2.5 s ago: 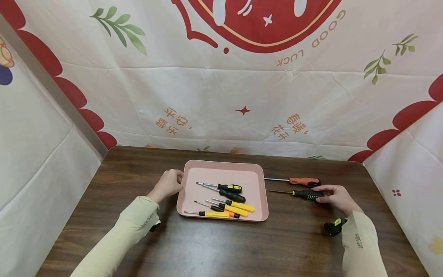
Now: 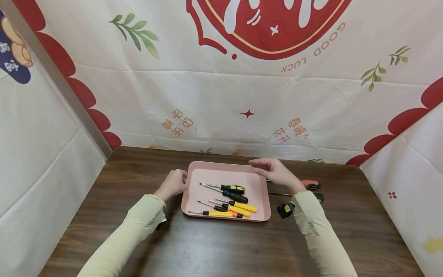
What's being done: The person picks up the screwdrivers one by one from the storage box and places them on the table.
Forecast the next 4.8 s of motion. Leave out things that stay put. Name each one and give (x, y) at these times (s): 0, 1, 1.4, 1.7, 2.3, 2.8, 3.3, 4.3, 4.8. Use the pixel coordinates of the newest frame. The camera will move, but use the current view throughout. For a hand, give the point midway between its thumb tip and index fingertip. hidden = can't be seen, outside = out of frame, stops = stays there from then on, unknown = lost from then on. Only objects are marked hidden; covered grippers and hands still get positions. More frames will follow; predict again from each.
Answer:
black and yellow flathead screwdriver: (225, 188) (225, 188) (225, 188) (225, 188) (225, 187) (225, 187) (228, 185) (234, 179) (234, 178)
right hand: (259, 167) (242, 182) (243, 187) (243, 188) (243, 190) (244, 186) (248, 182) (255, 176) (255, 173)

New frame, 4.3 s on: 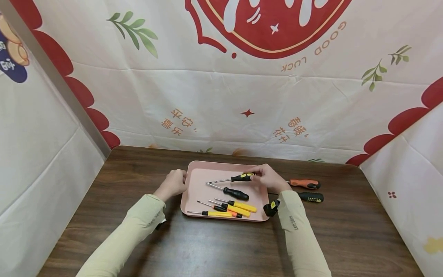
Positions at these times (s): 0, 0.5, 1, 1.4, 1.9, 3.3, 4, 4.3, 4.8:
black and yellow flathead screwdriver: (234, 178) (234, 178) (240, 176) (252, 177) (269, 179) (299, 197) (298, 204) stops
right hand: (255, 176) (255, 173) (261, 172) (274, 174) (291, 177) (323, 197) (321, 203) (319, 202) (317, 202)

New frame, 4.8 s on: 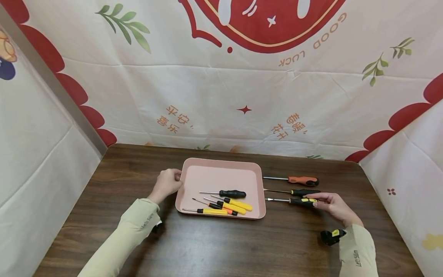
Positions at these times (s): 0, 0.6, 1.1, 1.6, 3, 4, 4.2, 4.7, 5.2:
black and yellow flathead screwdriver: (293, 201) (293, 200) (293, 201) (294, 201) (282, 212) stops
right hand: (316, 200) (313, 202) (312, 203) (312, 204) (316, 188) (260, 172) (250, 174) (243, 182) (240, 190)

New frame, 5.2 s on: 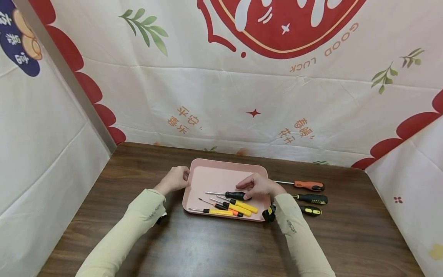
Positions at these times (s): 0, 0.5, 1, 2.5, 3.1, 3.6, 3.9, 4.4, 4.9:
all-black screwdriver: (230, 195) (230, 194) (229, 194) (237, 182) (256, 183) (273, 190) (283, 194) (298, 207) (304, 211)
right hand: (247, 192) (247, 196) (247, 195) (257, 183) (277, 186) (297, 193) (306, 197) (321, 208) (328, 213)

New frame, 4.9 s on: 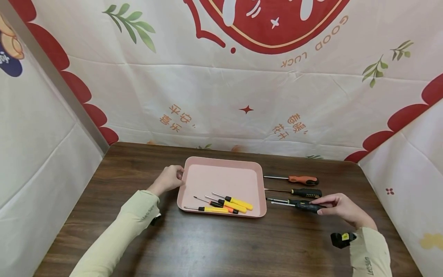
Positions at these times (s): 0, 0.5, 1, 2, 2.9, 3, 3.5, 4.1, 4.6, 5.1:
all-black screwdriver: (298, 206) (296, 209) (293, 212) (293, 215) (294, 217) (294, 216) (317, 220) stops
right hand: (321, 207) (317, 210) (314, 213) (314, 216) (317, 217) (317, 217) (322, 213) (293, 184) (272, 181) (270, 185)

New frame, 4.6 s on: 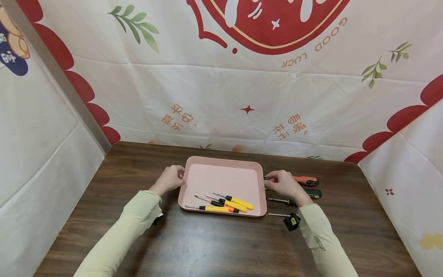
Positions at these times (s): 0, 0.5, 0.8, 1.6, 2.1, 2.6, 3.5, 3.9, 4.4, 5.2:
left hand: (191, 177) (190, 177) (191, 177) (191, 177) (204, 165) (226, 174) (248, 196) (246, 198) stops

